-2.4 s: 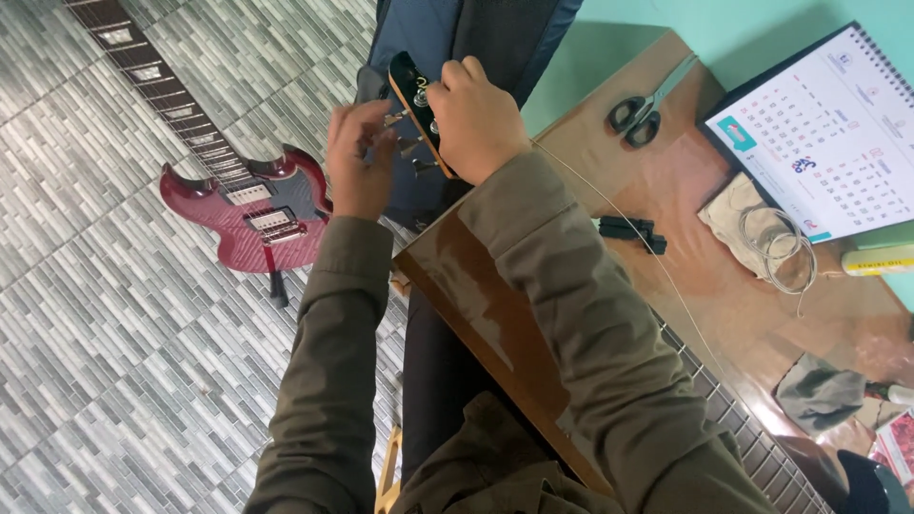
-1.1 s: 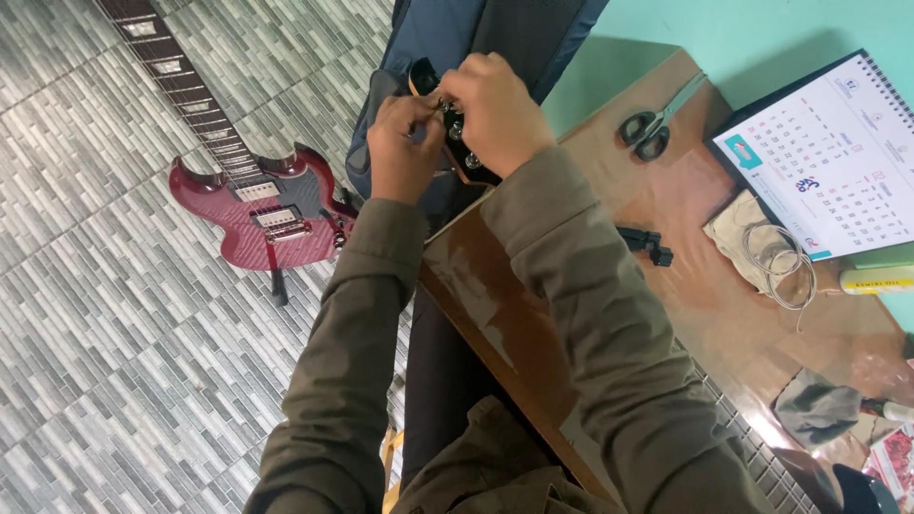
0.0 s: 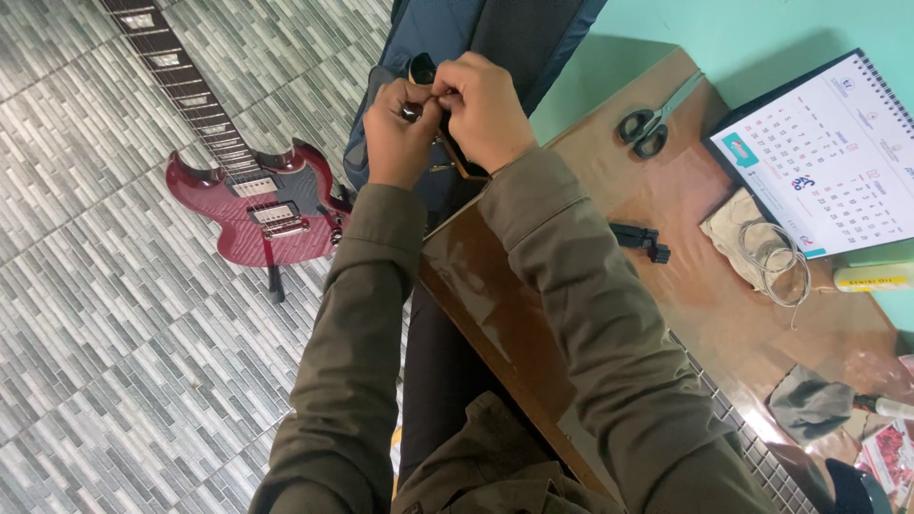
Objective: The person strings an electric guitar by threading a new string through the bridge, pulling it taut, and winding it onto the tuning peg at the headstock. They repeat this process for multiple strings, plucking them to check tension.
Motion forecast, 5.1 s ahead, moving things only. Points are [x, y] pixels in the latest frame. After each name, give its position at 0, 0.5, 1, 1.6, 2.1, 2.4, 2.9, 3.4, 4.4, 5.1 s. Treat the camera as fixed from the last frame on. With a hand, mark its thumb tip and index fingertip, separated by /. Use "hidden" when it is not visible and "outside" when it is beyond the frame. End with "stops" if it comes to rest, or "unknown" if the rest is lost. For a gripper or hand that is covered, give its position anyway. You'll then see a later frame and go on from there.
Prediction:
metal guitar string: [436, 96] [436, 94] [444, 94] [444, 97] [449, 103] stops
left hand: [430, 102]/[431, 111] [432, 99]/[426, 100] [427, 105]/[437, 92] [425, 105]/[439, 86] [426, 104]/[440, 91] [413, 138]/[410, 107] [413, 125]/[397, 115] [407, 126]/[404, 119] [398, 117]/[404, 124] [422, 120]/[419, 106]
right hand: [454, 95]/[441, 103] [448, 93]/[440, 97] [456, 95]/[453, 103] [464, 113]/[451, 104] [475, 125]/[452, 106] [469, 126]/[451, 102] [471, 123]/[457, 107] [466, 126]/[452, 105] [470, 127]/[451, 117] [474, 126]/[452, 117]

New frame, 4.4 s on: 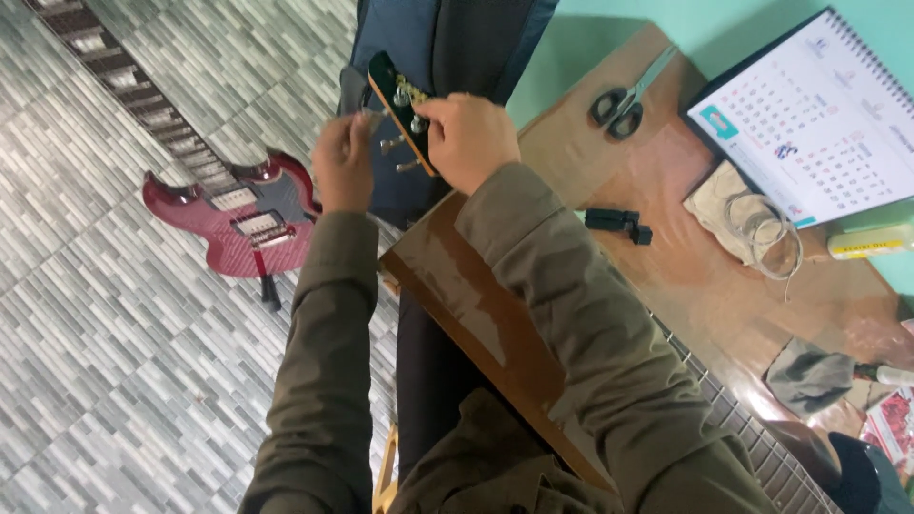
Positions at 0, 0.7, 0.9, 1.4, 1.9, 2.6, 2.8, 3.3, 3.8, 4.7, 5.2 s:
left hand: [361, 117]/[370, 123] [384, 118]/[381, 104] [364, 118]/[380, 142] [372, 120]/[384, 125] [370, 120]/[364, 87] [373, 128]/[380, 135] [374, 131]/[384, 112] [355, 106]/[356, 126] [367, 119]/[385, 137] [357, 111]/[365, 110] [363, 100]/[358, 104]

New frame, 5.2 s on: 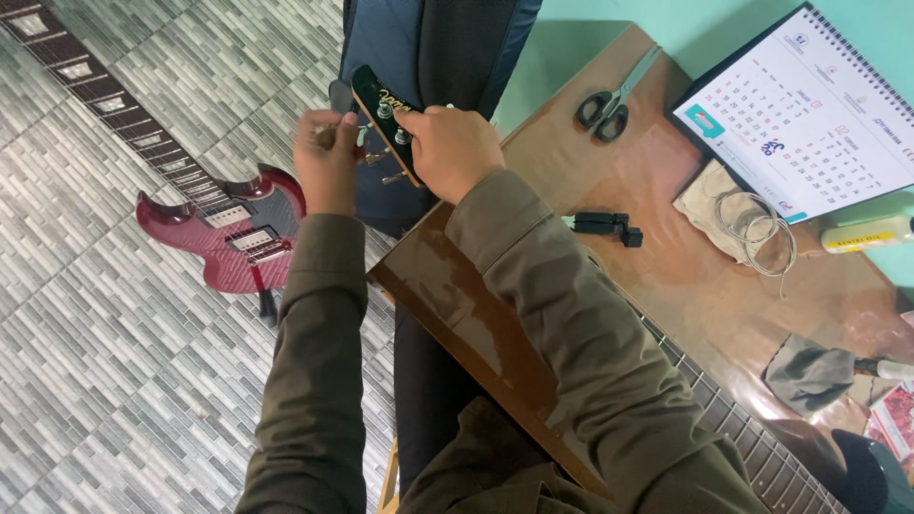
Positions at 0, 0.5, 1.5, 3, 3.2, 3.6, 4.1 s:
left hand: [349, 115]/[344, 119] [347, 116]/[338, 119] [345, 116]/[358, 153] [353, 134]/[366, 155] [356, 133]/[342, 116] [346, 130]/[355, 147] [345, 129]/[358, 159]
right hand: [417, 131]/[399, 120] [412, 131]/[398, 128] [413, 131]/[393, 124] [412, 133]/[403, 142] stops

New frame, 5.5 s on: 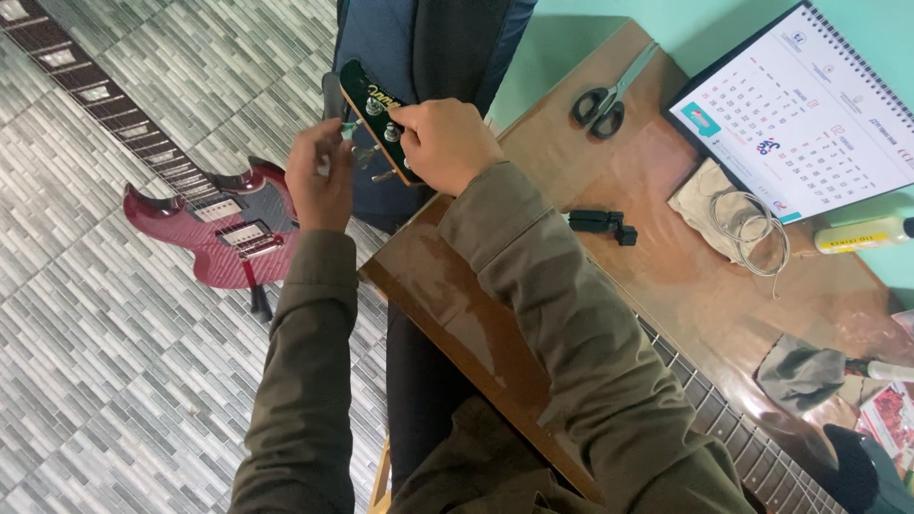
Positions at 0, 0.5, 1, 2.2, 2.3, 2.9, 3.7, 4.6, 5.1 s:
left hand: [346, 139]/[336, 124] [354, 137]/[339, 114] [347, 143]/[342, 121] [350, 137]/[345, 112] [347, 125]/[349, 134] [338, 125]/[353, 169] [343, 138]/[347, 116] [345, 129]/[336, 116] [344, 139]/[337, 116]
right hand: [406, 124]/[389, 114] [406, 127]/[403, 141] [407, 128]/[396, 129] [415, 138]/[398, 131] [415, 138]/[396, 131] [409, 134]/[394, 130] [408, 134]/[392, 125] stops

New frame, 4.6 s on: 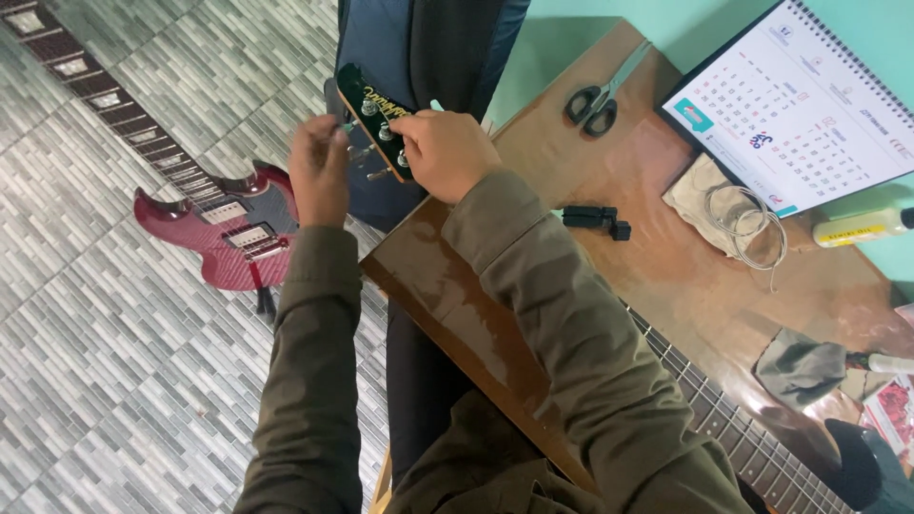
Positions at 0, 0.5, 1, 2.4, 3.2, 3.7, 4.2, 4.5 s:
metal guitar string: [388, 121] [389, 122] [390, 120] [402, 126] [434, 144] [462, 173] stops
left hand: [343, 131]/[335, 118] [343, 141]/[336, 119] [350, 132]/[344, 121] [353, 135]/[342, 118] [349, 128]/[336, 145] [335, 123]/[332, 122] [339, 125]/[342, 127] [333, 123]/[345, 141]
right hand: [406, 133]/[391, 126] [408, 129]/[392, 124] [405, 132]/[393, 123] [416, 133]/[408, 133] [454, 160]/[443, 151] [477, 197]/[469, 179] [482, 183]/[468, 174] [479, 186]/[465, 180]

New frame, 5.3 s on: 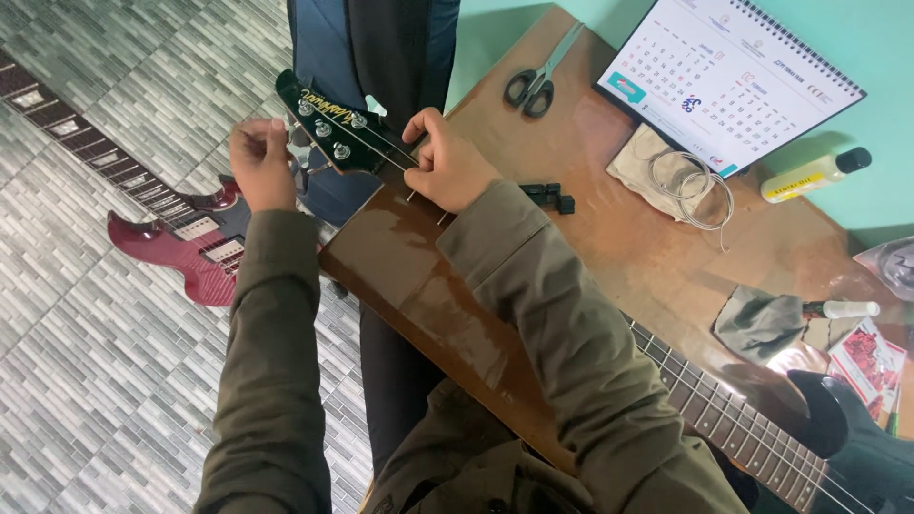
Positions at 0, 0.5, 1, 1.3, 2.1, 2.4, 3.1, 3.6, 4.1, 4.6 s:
left hand: [278, 120]/[273, 128] [287, 139]/[277, 129] stops
right hand: [412, 176]/[405, 143] [411, 175]/[401, 164] [412, 167]/[399, 162] [409, 171]/[403, 160] [407, 149]/[412, 154] [401, 163]/[404, 165] [401, 161]/[394, 153] [405, 160]/[396, 154] [403, 159]/[398, 154] [409, 171]/[435, 177]

